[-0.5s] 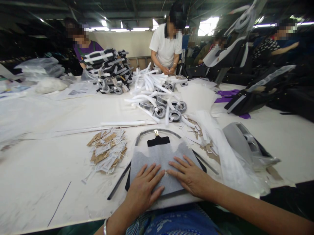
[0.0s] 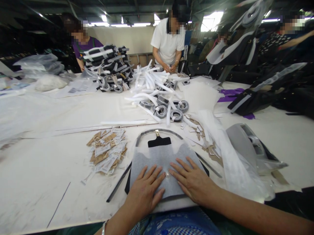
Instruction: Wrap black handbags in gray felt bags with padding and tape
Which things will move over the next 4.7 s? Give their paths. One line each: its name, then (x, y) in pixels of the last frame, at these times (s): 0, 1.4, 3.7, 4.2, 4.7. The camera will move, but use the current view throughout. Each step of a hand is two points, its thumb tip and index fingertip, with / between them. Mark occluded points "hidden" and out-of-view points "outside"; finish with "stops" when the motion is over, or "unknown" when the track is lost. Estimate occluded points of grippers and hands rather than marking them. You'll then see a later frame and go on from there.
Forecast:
black handbag with gold clasp: (162, 163) (163, 165) (160, 146) (160, 145) (160, 151)
gray felt cover: (166, 170) (167, 171) hidden (161, 150) (164, 158)
right hand: (181, 182)/(168, 172) (189, 183)/(171, 173) (173, 153)/(172, 150) (171, 145)/(168, 144) (173, 152)/(172, 152)

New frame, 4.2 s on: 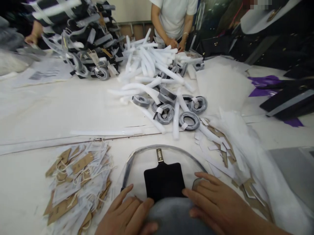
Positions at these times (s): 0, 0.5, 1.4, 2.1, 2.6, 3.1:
black handbag with gold clasp: (167, 199) (167, 204) (170, 217) (172, 233) outside outside
gray felt cover: (172, 219) (175, 225) outside outside outside outside
left hand: (156, 226)/(153, 208) (156, 218)/(153, 202) outside/(174, 222) outside outside outside
right hand: (192, 209)/(183, 196) (188, 201)/(186, 198) outside/(181, 202) (164, 173)/(158, 159) outside outside

